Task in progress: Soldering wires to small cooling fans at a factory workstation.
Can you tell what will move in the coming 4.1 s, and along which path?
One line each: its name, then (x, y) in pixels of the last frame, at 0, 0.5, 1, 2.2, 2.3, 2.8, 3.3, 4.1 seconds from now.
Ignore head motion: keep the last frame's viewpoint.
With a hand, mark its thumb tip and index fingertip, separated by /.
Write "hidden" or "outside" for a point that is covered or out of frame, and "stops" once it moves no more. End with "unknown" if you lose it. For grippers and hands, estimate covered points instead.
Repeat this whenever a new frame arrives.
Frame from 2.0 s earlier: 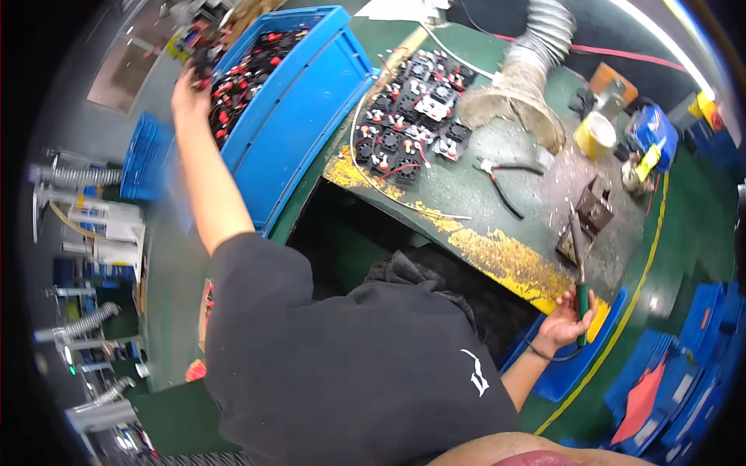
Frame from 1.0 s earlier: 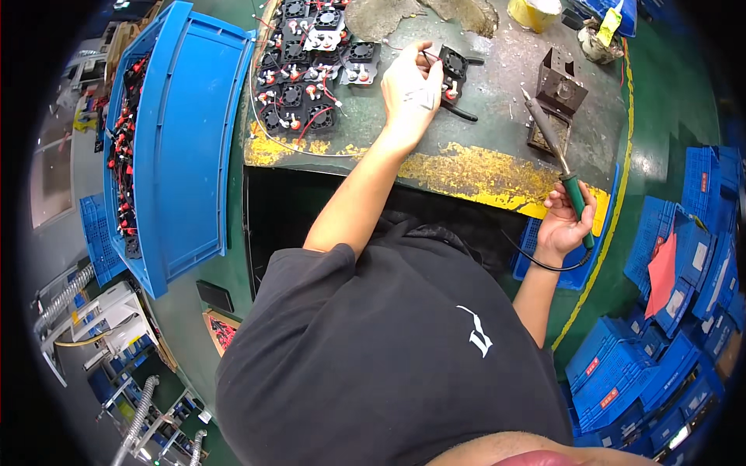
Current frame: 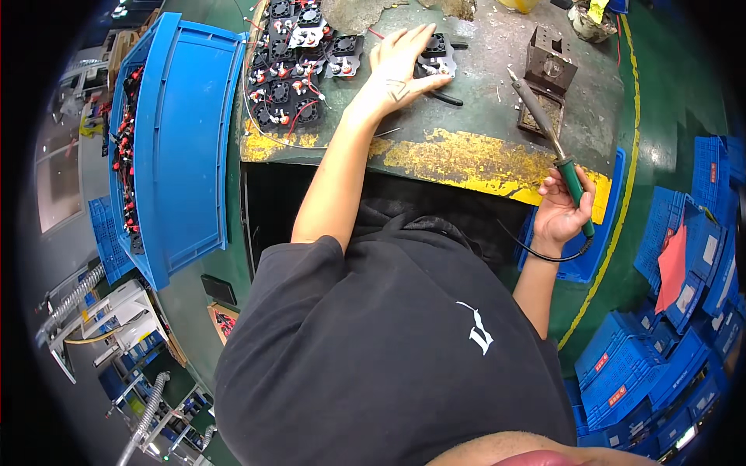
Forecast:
green-handled soldering iron: (557, 148) (556, 150) (557, 154) (540, 145) (541, 146) (527, 144) stops
silver solder wire: (291, 146) (291, 146) (282, 141) (236, 163) (234, 160) (281, 117) (285, 115) (291, 112)
left hand: (446, 79)/(433, 29) (431, 93)/(436, 42) (377, 139)/(377, 119) (348, 138)/(346, 130) (348, 134)/(346, 128) (408, 87)/(405, 81) unknown
right hand: (590, 196)/(577, 167) (591, 195)/(576, 166) (589, 199)/(576, 169) (586, 195)/(569, 164) (587, 193)/(569, 162) (577, 185)/(555, 157) (571, 178)/(549, 153) (571, 178)/(549, 155)

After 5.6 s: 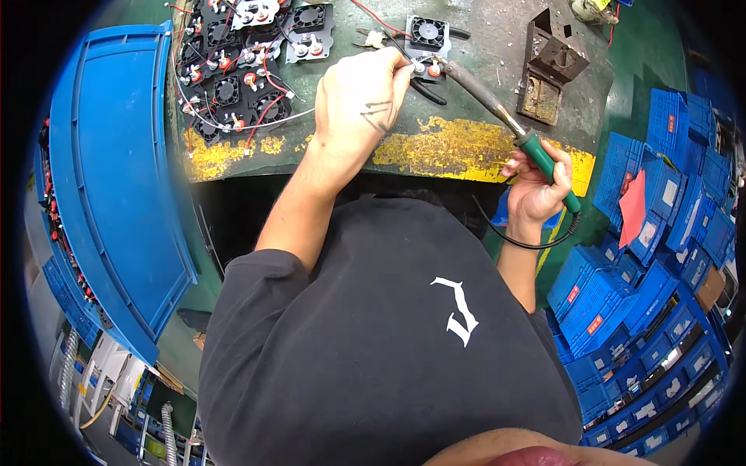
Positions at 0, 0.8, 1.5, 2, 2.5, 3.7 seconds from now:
silver solder wire: (262, 126) (261, 127) (240, 141) (243, 143) (244, 142) (248, 130)
left hand: (411, 69)/(401, 65) (410, 72)/(399, 72) (376, 89)/(375, 80) (383, 86)/(374, 78) (384, 88)/(375, 80) (381, 79)/(382, 72)

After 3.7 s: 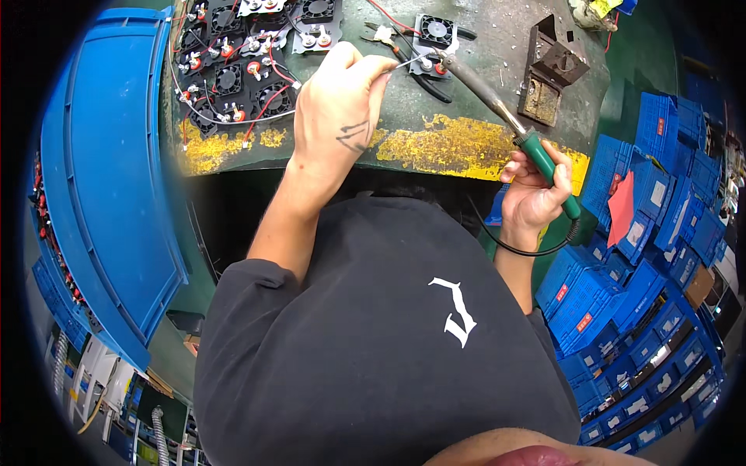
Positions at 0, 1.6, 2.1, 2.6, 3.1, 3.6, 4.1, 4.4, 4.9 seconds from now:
green-handled soldering iron: (519, 129) (532, 113) (535, 110) (533, 110) (534, 110) (532, 111) (546, 114) (553, 130) (576, 157)
silver solder wire: (249, 121) (257, 117) (259, 115) (260, 115) (249, 120) (246, 122) (231, 125) (225, 133) (230, 156)
left hand: (389, 74)/(390, 67) (398, 68)/(394, 64) (402, 69)/(396, 66) (397, 66)/(398, 58) (387, 65)/(384, 57) (377, 62)/(380, 48) (363, 55)/(363, 45) (354, 61)/(355, 47) (372, 122)/(375, 113)
right hand: (566, 167)/(543, 140) (583, 141)/(555, 117) (584, 136)/(557, 113) (582, 134)/(554, 112) (582, 135)/(555, 114) (580, 136)/(552, 115) (590, 148)/(567, 122) (589, 165)/(573, 140) (593, 200)/(585, 174)

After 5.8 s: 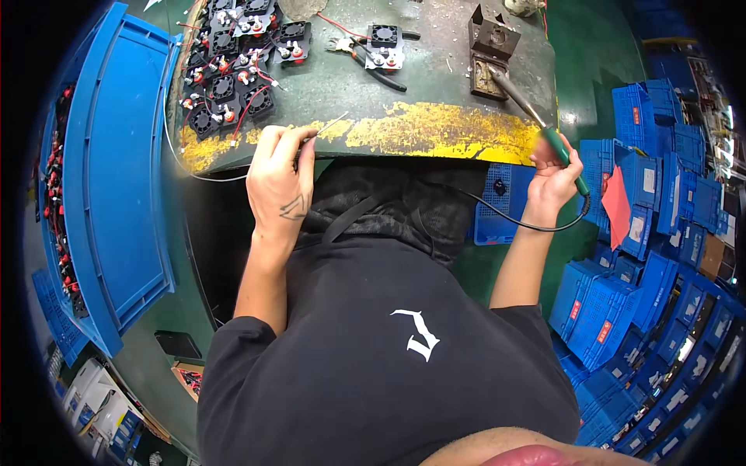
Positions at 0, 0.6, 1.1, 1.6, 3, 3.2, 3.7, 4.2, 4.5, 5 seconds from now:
green-handled soldering iron: (541, 123) (547, 136) (542, 128) (537, 132) (547, 145) (552, 152) (549, 132) (554, 167) (564, 175) (561, 191)
black fan assembly with red terminals: (384, 45) (384, 45) (384, 45) (384, 45) (384, 45) (384, 45) (384, 45) (384, 45) (382, 50) (365, 18)
silver solder wire: (205, 178) (217, 149) (223, 148) (226, 147) (220, 148) (219, 147) (209, 149) (218, 143) stops
left hand: (310, 141)/(309, 132) (323, 124)/(323, 114) (325, 125)/(326, 115) (325, 125)/(329, 114) (321, 127)/(321, 115) (321, 130)/(321, 118) (330, 143)/(331, 132) (372, 86)/(384, 6) (366, 82)/(397, 5) (362, 55)/outside
right hand: (574, 151)/(556, 132) (584, 163)/(568, 146) (571, 159)/(561, 139) (554, 168)/(554, 147) (581, 173)/(563, 157) (583, 182)/(566, 164) (573, 169)/(557, 151) (578, 203)/(564, 180) (585, 213)/(574, 187) (576, 230)/(568, 208)

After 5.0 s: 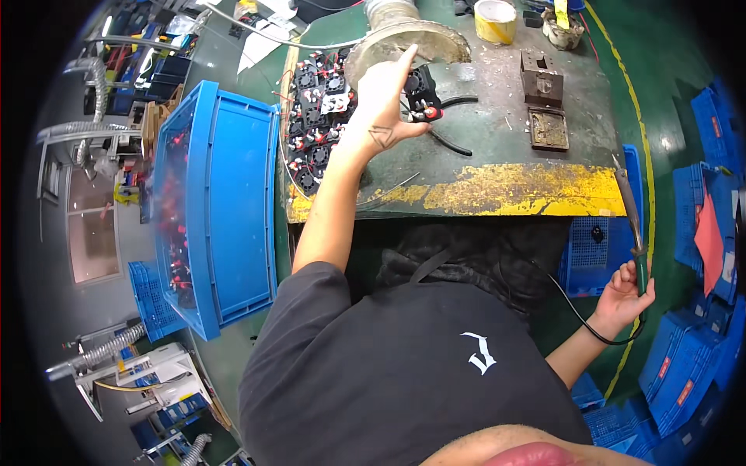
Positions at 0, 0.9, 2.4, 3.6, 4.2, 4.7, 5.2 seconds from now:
green-handled soldering iron: (636, 236) (629, 223) (573, 129) (516, 117) (540, 126) (560, 127) (575, 131)
black fan assembly with red terminals: (421, 93) (292, 82) hidden hidden hidden hidden hidden
black fan assembly with red terminals: hidden hidden hidden (150, 203) (137, 231) (123, 267) (107, 271)
left hand: (429, 126)/(419, 48) (297, 105)/(288, 55) (185, 277)/(179, 267) (153, 205)/(154, 206) (124, 233)/(129, 241) (115, 250)/(125, 256) (105, 284)/(108, 281)
right hand: (651, 279)/(644, 255) (649, 269)/(641, 245) (618, 183)/(601, 150) (521, 164)/(532, 134) (545, 170)/(554, 144) (559, 174)/(572, 147) (570, 178)/(581, 152)

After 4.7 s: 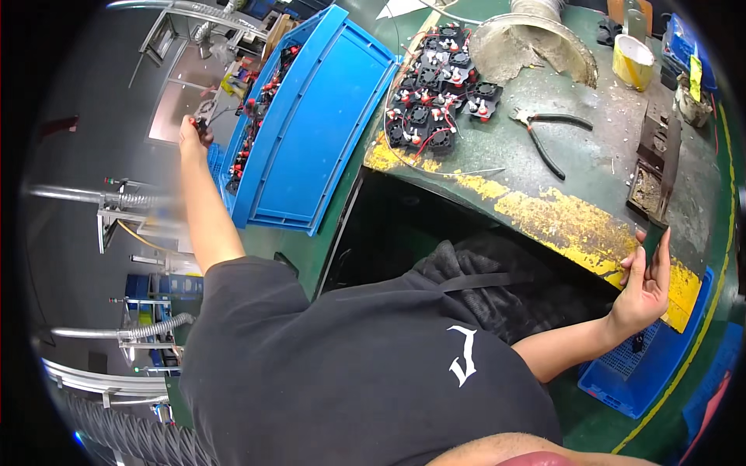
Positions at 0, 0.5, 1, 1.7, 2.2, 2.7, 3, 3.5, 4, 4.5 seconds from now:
green-handled soldering iron: (664, 204) (677, 217) (676, 219) (657, 198) (671, 223) (661, 206) (654, 208) (641, 219) (651, 233) (623, 220)
silver solder wire: (420, 170) (420, 170) (420, 170) (420, 170) (420, 170) (420, 170) (410, 159) (409, 127) (429, 121) (433, 126)
black fan assembly with red terminals: (200, 126) (184, 123) (228, 129) (214, 120) (586, 127) (557, 123) stops
left hand: (200, 109)/(207, 119) (176, 132)/(180, 131) (220, 134)/(227, 131) (203, 128)/(219, 108) (574, 144)/(578, 112) (533, 142)/(544, 117) (486, 181)/(491, 164) (513, 120)/(517, 110) (535, 133)/(531, 129) (532, 138)/(532, 129)
right hand: (641, 252)/(666, 232) (650, 263)/(672, 243) (652, 266)/(675, 246) (637, 243)/(662, 219) (643, 265)/(673, 247) (639, 250)/(669, 230) (636, 252)/(664, 229) (638, 276)/(659, 235) (652, 287)/(667, 239) (627, 275)/(638, 224)

